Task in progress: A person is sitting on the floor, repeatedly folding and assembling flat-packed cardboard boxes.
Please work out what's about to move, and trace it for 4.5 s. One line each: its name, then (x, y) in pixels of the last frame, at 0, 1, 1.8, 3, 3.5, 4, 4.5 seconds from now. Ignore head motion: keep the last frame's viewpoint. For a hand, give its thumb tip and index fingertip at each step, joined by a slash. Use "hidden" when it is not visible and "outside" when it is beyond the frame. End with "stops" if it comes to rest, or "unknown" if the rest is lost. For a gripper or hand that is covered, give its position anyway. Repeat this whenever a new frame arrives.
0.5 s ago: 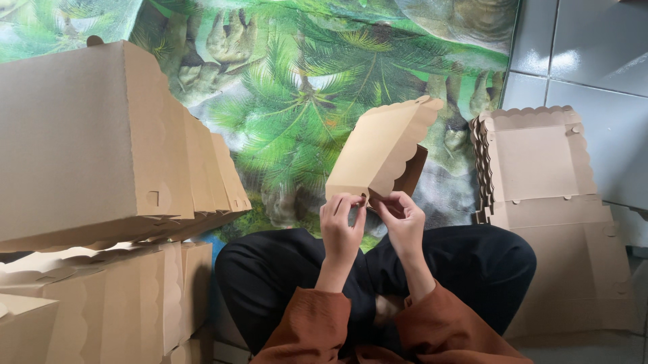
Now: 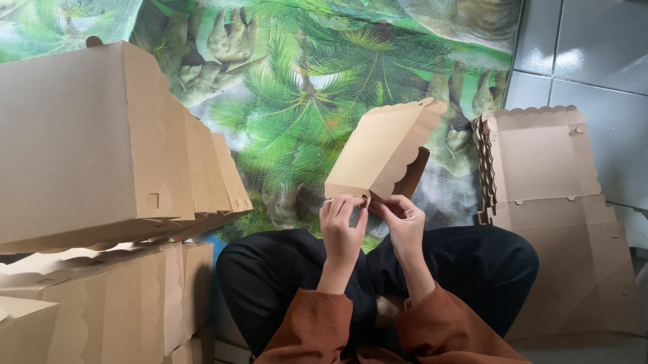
brown scalloped cardboard box: (384, 154) (382, 155) (380, 157) (374, 157) (370, 157) (370, 160) (362, 180)
left hand: (361, 203)/(363, 203) (360, 201)/(359, 201) (362, 205)/(365, 195) (356, 205)/(359, 208) (349, 205)/(353, 209) (343, 207)/(347, 210) (322, 214)/(325, 216)
right hand: (370, 202)/(375, 198) (367, 199)/(368, 196) (370, 209)/(371, 209) (352, 206)/(361, 200) (341, 208)/(353, 199) (363, 220)/(375, 200) (424, 187)/(427, 183)

